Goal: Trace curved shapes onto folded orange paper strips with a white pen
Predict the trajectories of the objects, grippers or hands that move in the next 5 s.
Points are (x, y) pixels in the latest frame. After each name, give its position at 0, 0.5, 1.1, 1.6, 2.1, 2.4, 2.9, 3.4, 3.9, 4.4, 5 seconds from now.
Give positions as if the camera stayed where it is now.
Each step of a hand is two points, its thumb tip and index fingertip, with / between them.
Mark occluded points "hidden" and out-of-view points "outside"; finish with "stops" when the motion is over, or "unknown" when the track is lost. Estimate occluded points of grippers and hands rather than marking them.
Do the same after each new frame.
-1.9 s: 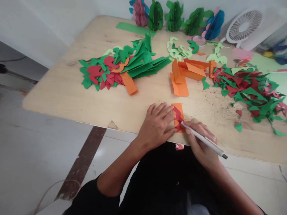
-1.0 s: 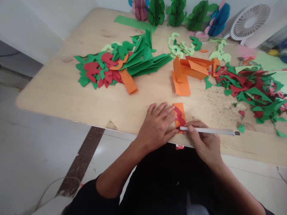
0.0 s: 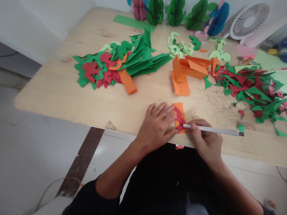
white pen: (213, 130) (214, 130) (210, 131) (213, 129) (208, 130) (209, 131) (211, 131) (213, 131) (210, 130) (206, 127) (198, 141)
right hand: (192, 123)/(187, 128) (192, 123)/(188, 126) (190, 125)/(186, 130) (192, 123)/(188, 127) (188, 126)/(184, 131) (188, 126)/(184, 131) (190, 125)/(186, 129) (192, 124)/(188, 127) (190, 123)/(186, 126) (186, 122)/(183, 123) (186, 130)/(181, 122)

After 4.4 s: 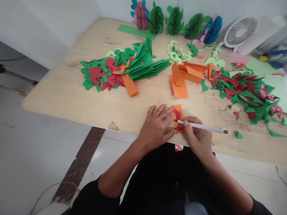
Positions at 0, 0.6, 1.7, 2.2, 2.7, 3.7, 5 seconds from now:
white pen: (202, 127) (196, 139) (192, 143) (192, 144) (192, 144) (189, 142) (195, 121)
left hand: (176, 129)/(174, 120) (176, 130)/(175, 120) (166, 132)/(173, 118) stops
right hand: (184, 122)/(182, 123) (184, 129)/(179, 122) (183, 130)/(179, 123) (183, 130)/(179, 123) (182, 130)/(179, 123) (181, 129)/(176, 121) (179, 116)/(175, 113)

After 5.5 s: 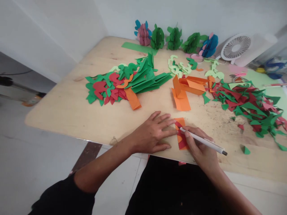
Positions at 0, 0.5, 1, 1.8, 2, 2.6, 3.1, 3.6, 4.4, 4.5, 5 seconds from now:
white pen: (203, 141) (207, 145) (198, 153) (206, 141) (206, 140) (205, 138) (206, 138) (209, 137) (212, 155) (209, 157) (205, 157)
right hand: (185, 133)/(181, 130) (189, 136)/(184, 132) (185, 139)/(181, 133) (187, 134)/(182, 132) (188, 133)/(182, 133) (186, 132)/(182, 133) (188, 132)/(183, 132) (190, 131)/(186, 132) (196, 143)/(190, 136) (195, 143)/(190, 138) (197, 145)/(193, 138)

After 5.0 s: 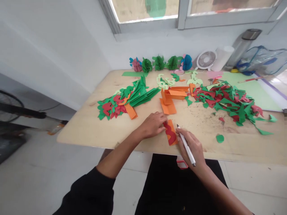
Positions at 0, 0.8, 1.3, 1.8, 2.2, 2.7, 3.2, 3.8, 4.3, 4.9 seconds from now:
white pen: (186, 146) (197, 147) (210, 148) (215, 148) stops
red curved paper template: (170, 131) (179, 133) (189, 128) (193, 127) (193, 128) (193, 129) (193, 129) (193, 129) (192, 128) (191, 127)
folded orange paper strip: (171, 132) (171, 132) (171, 132) (169, 131) (167, 131) (144, 114) (137, 111) stops
folded orange paper strip: (169, 107) (169, 107) (169, 107) (169, 107) (169, 107) (169, 107) (169, 107) (164, 131) (172, 131) (172, 134)
left hand: (165, 128)/(166, 127) (171, 129)/(169, 131) (176, 126)/(177, 122) (172, 140)/(172, 140) (173, 142)/(171, 139) (146, 123)/(147, 124) (163, 115)/(160, 118) (160, 133)/(157, 139) (169, 138)/(170, 133) (175, 145)/(173, 131)
right hand: (179, 137)/(176, 132) (184, 137)/(182, 132) (194, 134)/(192, 132) (199, 134)/(198, 130) (198, 135)/(197, 131) (198, 134)/(197, 131) (199, 135)/(196, 132) (198, 135)/(197, 131) (196, 134)/(196, 131) (195, 133)/(195, 132)

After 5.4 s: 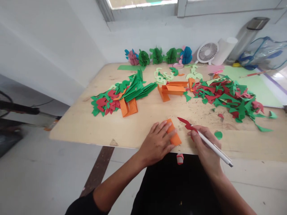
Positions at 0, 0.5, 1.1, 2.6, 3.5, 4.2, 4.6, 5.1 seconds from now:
white pen: (213, 146) (190, 142) (186, 148) (184, 149) (184, 150) (217, 158) (239, 132) (256, 121)
red curved paper template: (187, 125) (172, 131) (171, 131) (170, 131) (170, 131) (171, 132) stops
left hand: (173, 145)/(176, 132) (171, 141)/(170, 132) (171, 141)/(170, 132) (172, 140)/(169, 131) (172, 140)/(169, 132) (170, 139)/(169, 132) (170, 139)/(169, 131) (169, 138)/(170, 130)
right hand: (193, 130)/(192, 129) (179, 132)/(177, 129) (179, 139)/(173, 132) (176, 140)/(172, 134) (177, 141)/(172, 136) (200, 146)/(194, 141) (221, 124)/(215, 120) unknown

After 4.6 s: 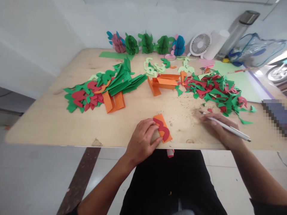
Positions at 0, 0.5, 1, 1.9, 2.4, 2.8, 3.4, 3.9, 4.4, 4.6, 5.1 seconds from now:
white pen: (227, 127) (242, 117) (253, 108) (202, 137) (175, 145) (175, 145) (175, 145) (173, 146) stops
left hand: (161, 136)/(160, 128) (160, 136)/(161, 127) (161, 136)/(161, 129) (161, 136)/(160, 130) (163, 138)/(160, 130) (162, 138)/(160, 129) (159, 135)/(160, 129) (158, 134)/(160, 129) (158, 131)/(159, 129) (159, 129)/(159, 128) (158, 129)/(159, 128)

